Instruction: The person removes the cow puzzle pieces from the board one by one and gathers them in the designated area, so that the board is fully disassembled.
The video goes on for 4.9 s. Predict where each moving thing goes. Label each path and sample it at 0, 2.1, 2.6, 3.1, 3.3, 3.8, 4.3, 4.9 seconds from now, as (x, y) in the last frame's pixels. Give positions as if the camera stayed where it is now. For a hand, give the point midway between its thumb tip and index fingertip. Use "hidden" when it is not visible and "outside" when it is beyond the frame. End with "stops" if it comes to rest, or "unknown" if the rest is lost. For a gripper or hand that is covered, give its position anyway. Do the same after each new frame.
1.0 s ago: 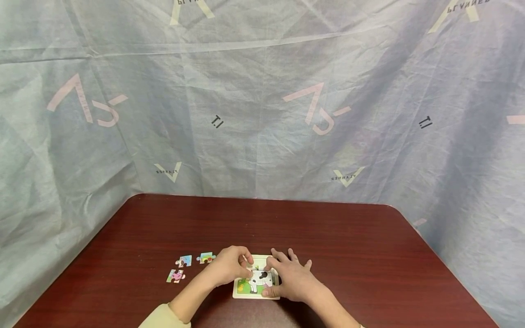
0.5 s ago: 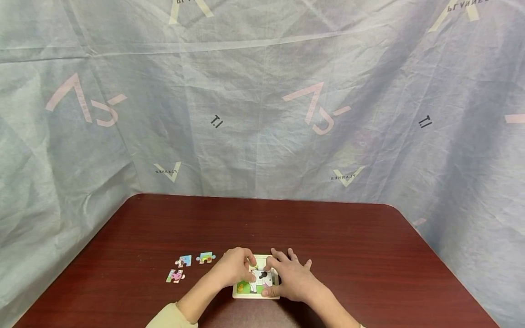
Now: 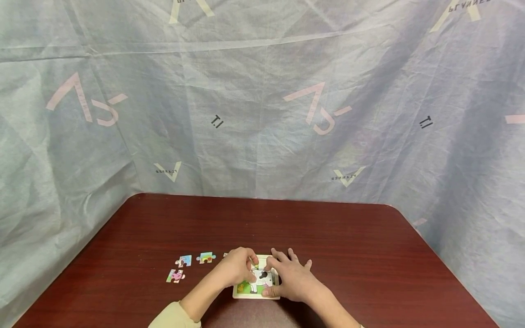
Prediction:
white puzzle piece with yellow-green tab: (257, 273) (217, 275) (205, 276) (199, 279) stops
left hand: (259, 273) (220, 264) (209, 267) (204, 269) (204, 268) (204, 267) (217, 266) (242, 267)
right hand: (268, 285) (267, 285) (267, 285) (268, 286) (268, 285) (268, 280) (269, 273) (269, 274)

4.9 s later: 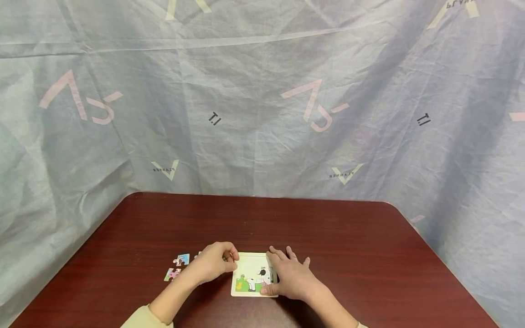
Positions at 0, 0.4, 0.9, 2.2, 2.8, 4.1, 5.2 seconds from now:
white puzzle piece with black cow spot: (264, 272) (264, 272) (264, 272) (266, 272) (265, 272) (226, 269) (221, 274)
left hand: (239, 265) (253, 269) (265, 272) (267, 270) (266, 269) (226, 265) (225, 268)

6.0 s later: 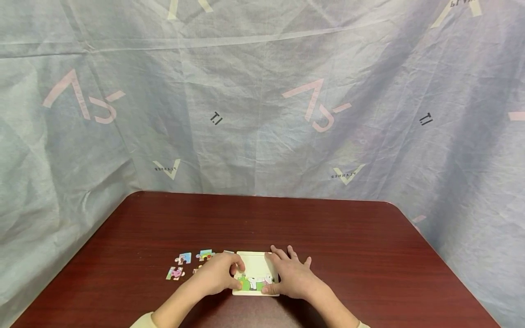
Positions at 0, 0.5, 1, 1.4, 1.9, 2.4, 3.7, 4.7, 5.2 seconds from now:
green and yellow corner puzzle piece: (244, 283) (244, 283) (244, 283) (244, 283) (243, 282) (240, 279) (186, 282) (165, 292) (164, 293)
left hand: (245, 282) (246, 283) (246, 282) (247, 282) (247, 277) (243, 270) (189, 273) (170, 282) (168, 280)

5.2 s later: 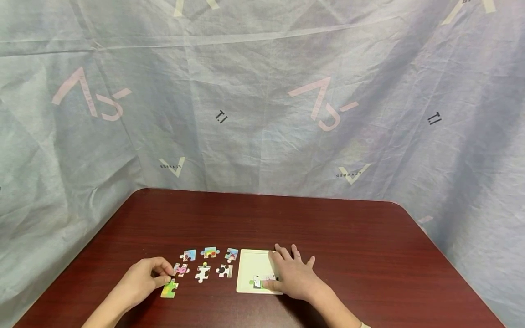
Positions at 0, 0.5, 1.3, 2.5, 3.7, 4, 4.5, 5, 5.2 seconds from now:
green edge puzzle piece with cow legs: (258, 283) (258, 283) (258, 283) (260, 284) (252, 284) (242, 285) (229, 287) (215, 289) (210, 291)
left hand: (173, 277) (213, 276) (258, 280) (260, 283) (252, 277) (243, 278) (228, 281) (215, 282) (210, 284)

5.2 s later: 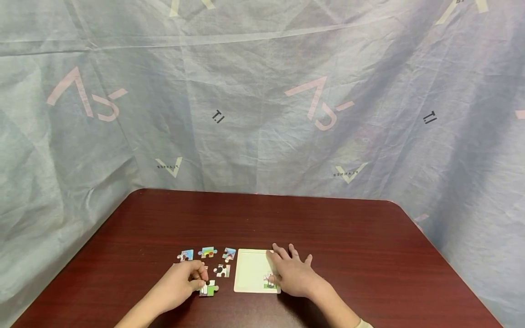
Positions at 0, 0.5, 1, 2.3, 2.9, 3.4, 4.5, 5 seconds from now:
green edge puzzle piece with cow legs: (208, 290) (196, 294) (193, 294) hidden (190, 295) stops
left hand: (207, 283) (196, 286) (193, 287) (234, 279) (263, 283) (273, 282) (273, 279) (265, 273)

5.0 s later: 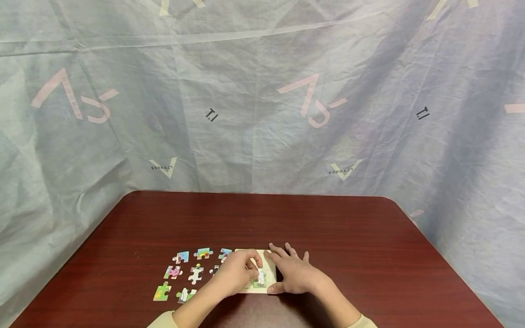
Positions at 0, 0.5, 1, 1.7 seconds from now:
green and white corner puzzle piece with pink udder: (260, 280) (238, 281) (221, 286) (211, 291)
left hand: (262, 272) (240, 274) (223, 279) (214, 282)

